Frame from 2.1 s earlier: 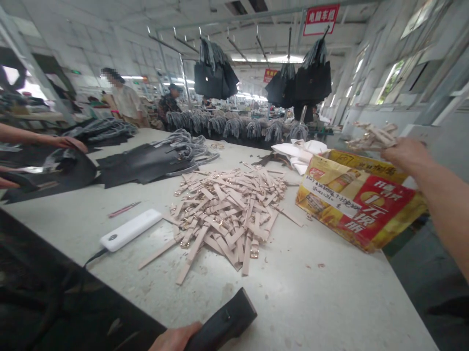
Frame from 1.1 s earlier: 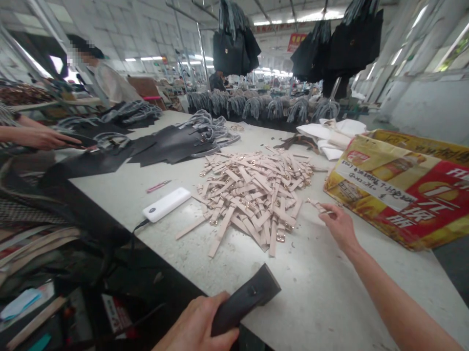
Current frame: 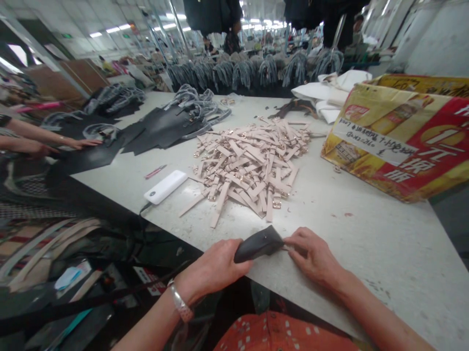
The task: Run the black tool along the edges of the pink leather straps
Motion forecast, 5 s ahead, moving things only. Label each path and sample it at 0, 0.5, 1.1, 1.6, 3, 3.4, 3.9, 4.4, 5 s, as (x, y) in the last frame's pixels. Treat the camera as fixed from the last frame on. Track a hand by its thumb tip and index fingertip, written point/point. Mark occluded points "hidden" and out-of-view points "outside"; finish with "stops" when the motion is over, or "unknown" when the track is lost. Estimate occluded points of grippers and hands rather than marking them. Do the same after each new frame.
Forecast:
black electric trimmer: (258, 245) (261, 249) (277, 238) (273, 236) (271, 230) (253, 244) (260, 237) (262, 250) (274, 245)
left hand: (250, 262)/(246, 263) (248, 267)/(243, 264) (267, 252)/(261, 247) (262, 248)/(256, 244) (267, 245)/(259, 241) (247, 260)/(240, 256) (259, 252)/(251, 249) (255, 271)/(250, 260) (268, 258)/(259, 252)
right hand: (292, 251)/(283, 247) (301, 252)/(294, 246) (302, 251)/(297, 231) (302, 250)/(298, 234) (303, 253)/(300, 251) (302, 254)/(298, 251) (299, 257)/(298, 247) (297, 257)/(293, 250) (297, 257)/(293, 252)

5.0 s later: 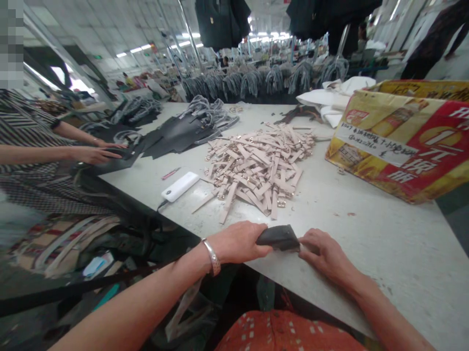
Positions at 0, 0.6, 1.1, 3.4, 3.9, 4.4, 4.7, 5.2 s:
black electric trimmer: (276, 237) (256, 245) (252, 246) (230, 245) (231, 244) (230, 240) (237, 240) (253, 243)
pink leather strap with buckle: (302, 249) (293, 248) (292, 248) hidden hidden hidden hidden hidden
pink leather strap with buckle: hidden hidden hidden hidden (277, 179) (291, 212) (289, 236) (290, 239)
left hand: (270, 248)/(262, 244) (250, 259)/(247, 255) (245, 261)/(244, 257) (224, 265)/(226, 254) (223, 263)/(224, 243) (222, 255)/(225, 240) (228, 255)/(232, 238) (246, 259)/(251, 243)
right hand: (299, 252)/(295, 248) (293, 252)/(290, 246) (290, 248)/(291, 249) unknown

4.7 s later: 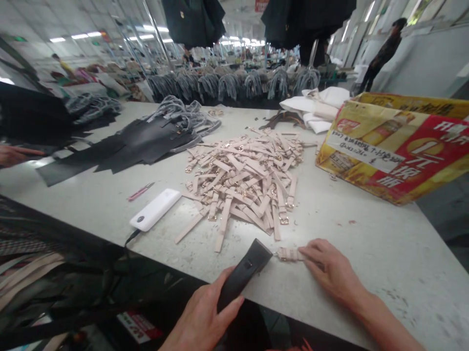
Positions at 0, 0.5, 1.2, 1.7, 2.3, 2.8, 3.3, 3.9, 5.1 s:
black electric trimmer: (244, 273) (266, 276) (271, 269) (270, 278) (273, 279) (274, 286) (274, 282) (276, 284) (287, 287)
pink leather strap with buckle: (299, 255) (303, 261) (303, 263) (302, 269) (304, 269) (307, 273) (311, 275) (313, 276) (317, 275)
left hand: (238, 297)/(236, 271) (264, 301)/(263, 275) (267, 296)/(263, 283) (266, 308)/(264, 288) (273, 311)/(267, 292) (275, 315)/(269, 294) (277, 311)/(268, 295) (280, 313)/(270, 296) (288, 312)/(279, 300)
right hand: (309, 261)/(298, 253) (301, 261)/(298, 260) (305, 265)/(301, 266) (302, 273)/(301, 274) (304, 275)/(299, 274) (304, 274)/(298, 270) (308, 275)/(305, 274) (310, 270)/(313, 276) (311, 261)/(313, 267)

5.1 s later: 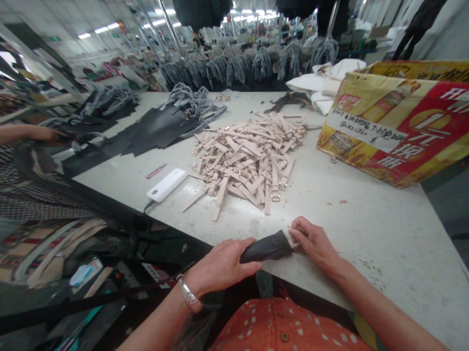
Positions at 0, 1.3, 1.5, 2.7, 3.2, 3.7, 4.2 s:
black electric trimmer: (265, 249) (242, 253) (249, 254) (256, 237) (269, 257) (278, 246) (266, 248)
pink leather strap with buckle: (298, 244) (286, 245) (288, 246) (291, 245) (298, 244) (303, 237) (300, 240)
left hand: (261, 265)/(258, 258) (234, 273)/(236, 258) (240, 275)/(241, 262) (252, 254)/(249, 251) (262, 276)/(260, 267) (270, 262)/(266, 252) (257, 263)/(254, 254)
right hand: (293, 233)/(295, 237) (283, 249)/(269, 235) (285, 251)/(271, 233) (296, 248)/(291, 246) (297, 246)/(290, 245) (301, 240)/(294, 218) (302, 240)/(293, 218)

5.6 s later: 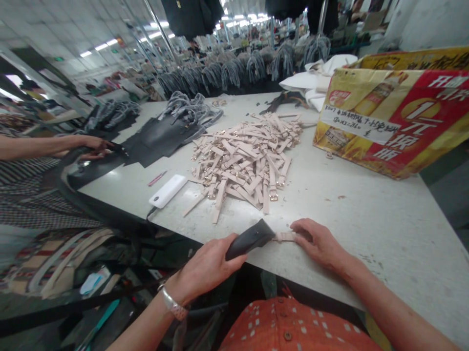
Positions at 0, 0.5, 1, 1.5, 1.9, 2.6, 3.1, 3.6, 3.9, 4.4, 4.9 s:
black electric trimmer: (249, 240) (257, 230) (228, 239) (227, 244) (233, 245) (250, 254) (253, 255) (253, 254) (266, 244) (260, 251) (253, 250)
pink leather strap with buckle: (292, 237) (293, 236) (347, 184) (357, 179) stops
pink leather strap with buckle: (266, 198) (266, 198) (266, 198) (267, 188) (300, 231) (289, 246) (289, 244) (293, 246) stops
left hand: (243, 254)/(240, 253) (253, 246)/(249, 243) (224, 257)/(224, 253) (223, 262)/(224, 253) (229, 264)/(229, 253) (245, 276)/(246, 261) (246, 274)/(246, 264) (245, 273)/(246, 266) (257, 261)/(254, 258) (250, 268)/(250, 264) (245, 269)/(244, 263)
right hand: (297, 238)/(291, 231) (297, 244)/(290, 234) (343, 185)/(348, 180) (275, 205)/(272, 204) (326, 241)/(316, 237) (288, 247)/(286, 246) (296, 247)/(287, 247) (303, 249)/(285, 245) (299, 250)/(288, 248) (298, 250)/(290, 244) (299, 250)/(291, 244)

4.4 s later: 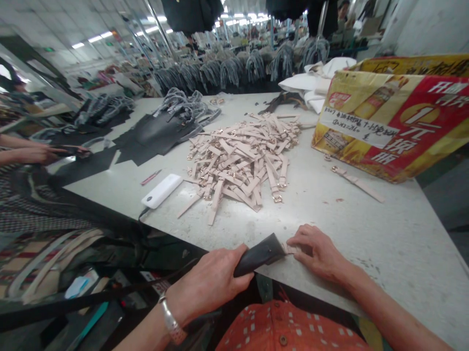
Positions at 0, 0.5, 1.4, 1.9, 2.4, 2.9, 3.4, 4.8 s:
black electric trimmer: (259, 255) (252, 254) (269, 260) (275, 240) (275, 250) (266, 238) (279, 246) (247, 249)
pink leather strap with buckle: (295, 251) (295, 249) (303, 250) (302, 249) (306, 247) (299, 248) (307, 248) (289, 247)
left hand: (249, 273)/(248, 269) (242, 274)/(242, 268) (258, 278)/(255, 272) (266, 257)/(261, 251) (263, 267)/(260, 260) (258, 254)/(253, 250) (269, 262)/(263, 254) (239, 267)/(236, 260)
right hand: (297, 254)/(289, 248) (298, 254)/(290, 248) (299, 255)/(287, 237) (306, 252)/(290, 222) (305, 252)/(290, 224) (307, 252)/(291, 225) (304, 251)/(291, 225) (295, 251)/(283, 247)

